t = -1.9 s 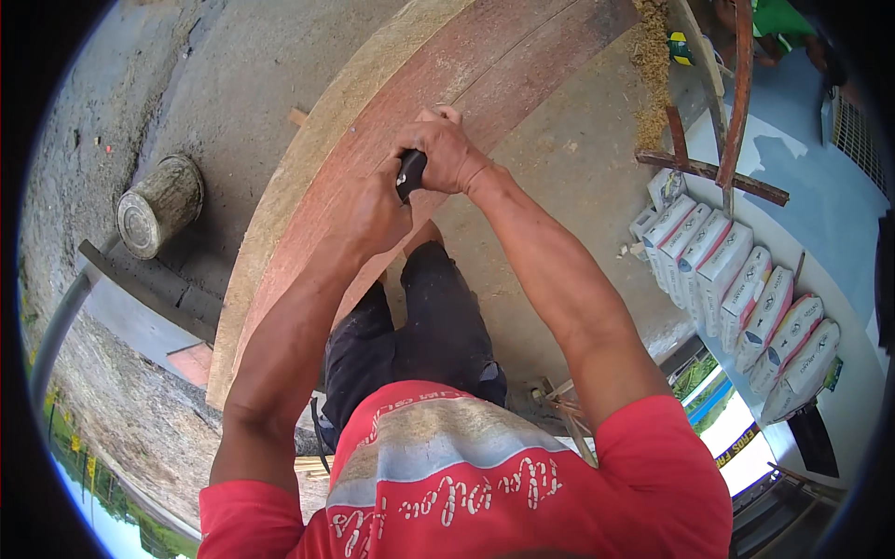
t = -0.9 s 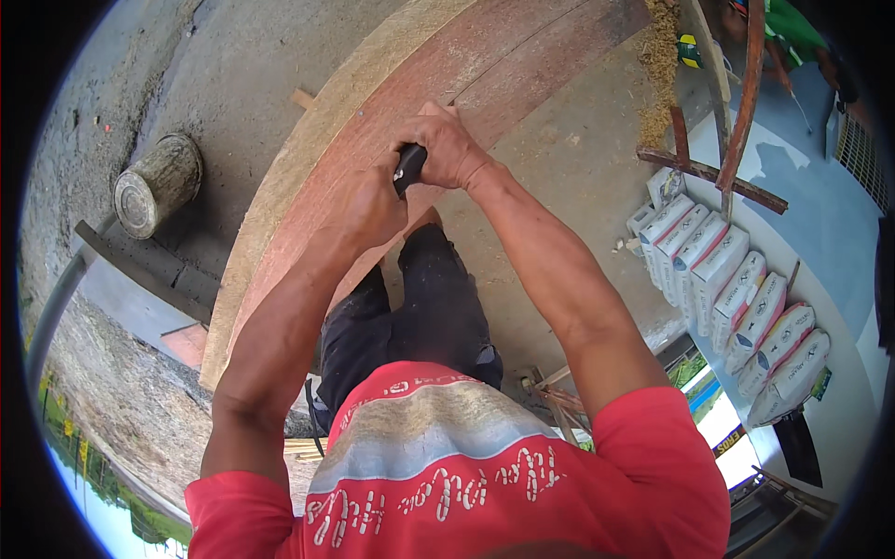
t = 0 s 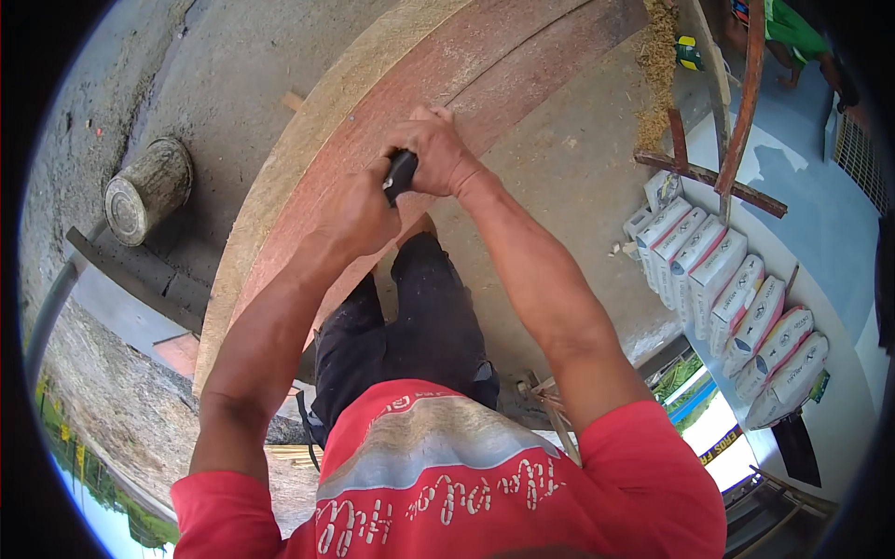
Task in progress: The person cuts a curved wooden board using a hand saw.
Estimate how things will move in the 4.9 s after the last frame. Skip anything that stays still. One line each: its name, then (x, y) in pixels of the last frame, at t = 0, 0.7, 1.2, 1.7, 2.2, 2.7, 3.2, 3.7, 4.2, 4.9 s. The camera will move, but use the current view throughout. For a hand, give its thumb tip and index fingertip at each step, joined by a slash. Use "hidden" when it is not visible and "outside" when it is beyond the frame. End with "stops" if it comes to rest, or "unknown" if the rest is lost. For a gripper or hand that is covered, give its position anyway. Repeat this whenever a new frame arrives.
hand saw with black handle: (401, 170) (386, 219) (380, 228) (364, 254) (359, 254) (365, 249) (347, 268) (355, 253) (348, 271) (369, 198)
left hand: (369, 232)/(372, 200) (333, 340)/(328, 292) (325, 349)/(325, 304) (320, 369)/(315, 320) (314, 366)/(312, 317) (316, 371)/(318, 325) (313, 381)/(309, 332) (318, 367)/(313, 318) (315, 381)/(311, 333) (348, 260)/(352, 226)
right hand: (378, 203)/(377, 193) (337, 304)/(330, 293) (332, 315)/(329, 308) (323, 335)/(319, 328) (318, 334)/(314, 329) (326, 333)/(316, 323) (312, 345)/(317, 335) (318, 336)/(323, 324) (318, 343)/(320, 335) (352, 225)/(365, 215)

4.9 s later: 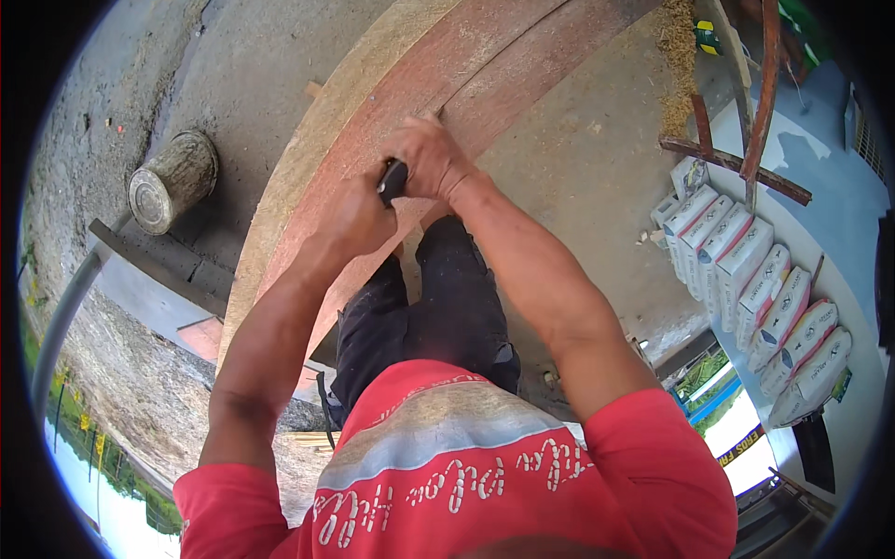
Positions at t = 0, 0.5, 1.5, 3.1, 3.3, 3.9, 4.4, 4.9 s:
hand saw with black handle: (393, 177) (393, 175) (401, 199) (427, 179) (392, 204) stops
reddish wooden board: (420, 106) (420, 106) (420, 106) (420, 106) (418, 106) (475, 92) (544, 28) (509, 40)
left hand: (372, 236)/(376, 203) (369, 230)/(373, 200) (397, 220)/(394, 185) (423, 214)/(409, 183) (313, 223)/(292, 192) (266, 210)/(268, 235) (301, 151)/(297, 186) (316, 119)/(299, 114)
right hand: (376, 202)/(388, 192) (376, 211)/(381, 198) (393, 190)/(394, 179) (415, 183)/(401, 163) (428, 184)/(425, 136) (469, 134)/(476, 135) (541, 74)/(539, 82) (556, 61)/(563, 85)

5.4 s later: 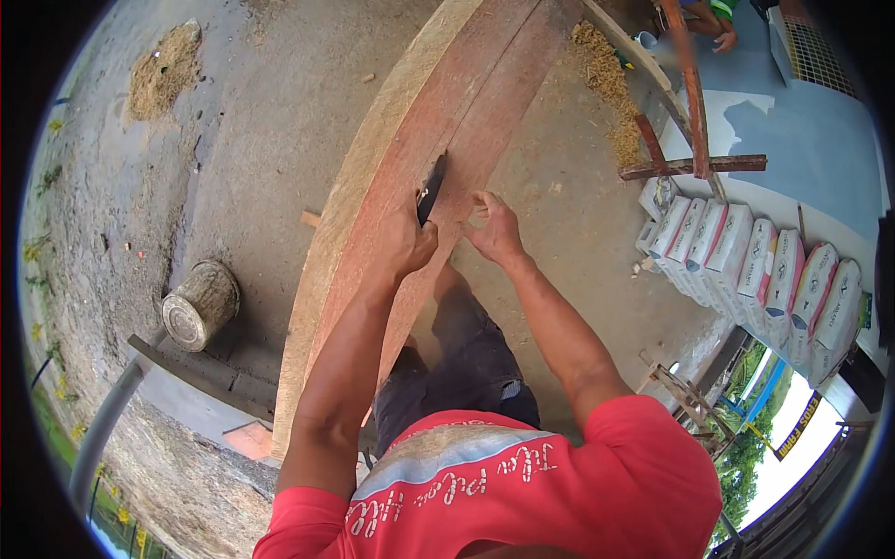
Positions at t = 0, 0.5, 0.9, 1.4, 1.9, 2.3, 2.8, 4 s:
hand saw with black handle: (432, 186) (378, 252) (381, 259) (382, 276) (407, 239) (394, 290) (397, 277) (410, 255)
left hand: (432, 224)/(411, 196) (408, 269)/(396, 236) (395, 286)/(387, 262) (391, 302)/(385, 271) (398, 334)/(385, 299) (390, 379)/(372, 336) (393, 366)/(376, 323) (379, 349)/(376, 316)
right hand: (458, 232)/(473, 198) (404, 238)/(394, 204) (387, 250)/(392, 241) (386, 265)/(390, 254) (384, 297)/(386, 288) (376, 341)/(378, 331) (376, 332)/(379, 319) (374, 312)/(378, 306)

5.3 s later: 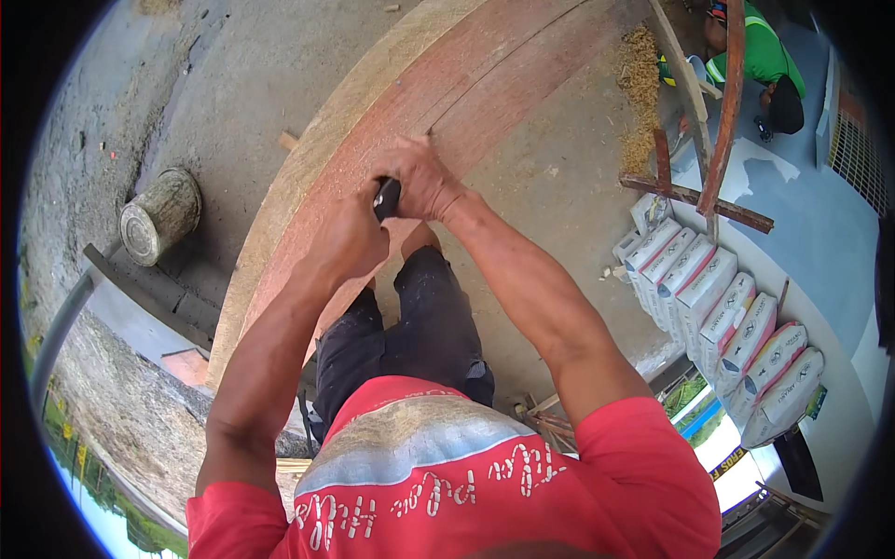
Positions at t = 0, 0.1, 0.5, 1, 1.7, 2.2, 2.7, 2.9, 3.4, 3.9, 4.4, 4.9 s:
hand saw with black handle: (387, 196) (348, 283) (397, 171) (403, 174) (362, 247) (381, 209) (388, 184) (361, 254) (370, 230) (341, 296) (356, 263) (364, 237)
left hand: (372, 234)/(376, 198) (343, 314)/(345, 268) (382, 214)/(385, 182) (377, 216)/(378, 185) (352, 279)/(353, 239) (366, 245)/(366, 215) (370, 241)/(368, 207) (327, 368)/(316, 317) (330, 344)/(326, 301) (336, 315)/(336, 280) (350, 290)/(347, 260) (353, 274)/(353, 245)
right hand: (369, 213)/(370, 201) (346, 272)/(347, 261) (379, 184)/(383, 171) (376, 181)/(385, 171) (352, 243)/(354, 232) (367, 221)/(368, 213) (370, 215)/(372, 199) (324, 328)/(321, 320) (332, 306)/(328, 296) (340, 286)/(335, 273) (348, 260)/(347, 249) (357, 239)/(355, 228)

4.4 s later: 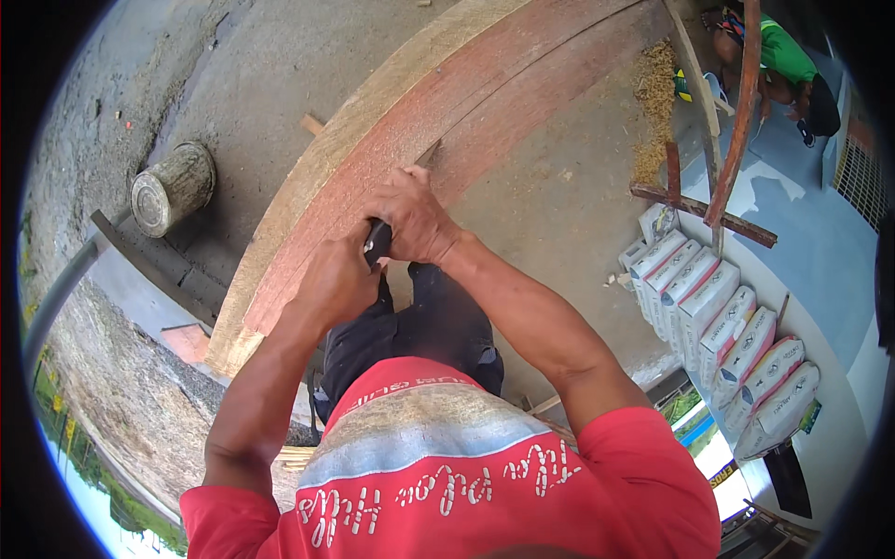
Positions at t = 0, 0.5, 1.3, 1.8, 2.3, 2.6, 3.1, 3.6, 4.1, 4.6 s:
hand saw with black handle: (378, 239) (387, 213) (384, 216) (378, 230) (372, 240) (392, 196) (393, 185) (396, 193) stops
left hand: (370, 265)/(368, 235) (375, 249)/(376, 221) (342, 321)/(339, 285) (341, 335)/(339, 297) (340, 343)/(335, 304) (383, 236)/(383, 212) (384, 226)/(381, 202) (375, 225)/(380, 203) (372, 226)/(374, 204) (371, 236)/(373, 214)
right hand: (370, 235)/(370, 223) (379, 216)/(379, 203) (348, 285)/(343, 274) (345, 294)/(344, 288) (342, 312)/(337, 304) (383, 211)/(382, 198) (382, 202)/(383, 186) (380, 198)/(382, 186) (376, 203)/(374, 189) (375, 211)/(372, 198)

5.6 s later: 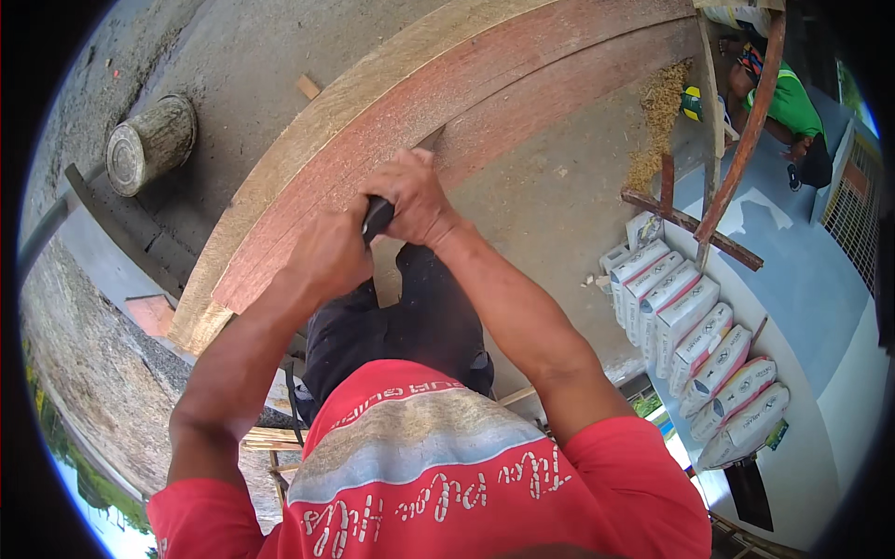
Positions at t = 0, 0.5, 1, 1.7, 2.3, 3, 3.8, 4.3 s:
hand saw with black handle: (378, 215) (422, 175) (379, 218) (410, 172) (408, 167) (380, 221) (406, 179) (416, 173)
left hand: (358, 253)/(359, 222) (409, 198)/(406, 179) (324, 335)/(320, 274) (379, 210)/(382, 187) (381, 210)/(384, 184) (326, 329)/(325, 288) (374, 224)/(384, 198) (377, 221)/(386, 189)
right hand: (366, 228)/(363, 208) (406, 165)/(406, 154) (331, 301)/(326, 278) (385, 186)/(389, 170) (388, 191)/(391, 177) (331, 294)/(331, 280) (386, 196)/(394, 186) (383, 199)/(392, 185)

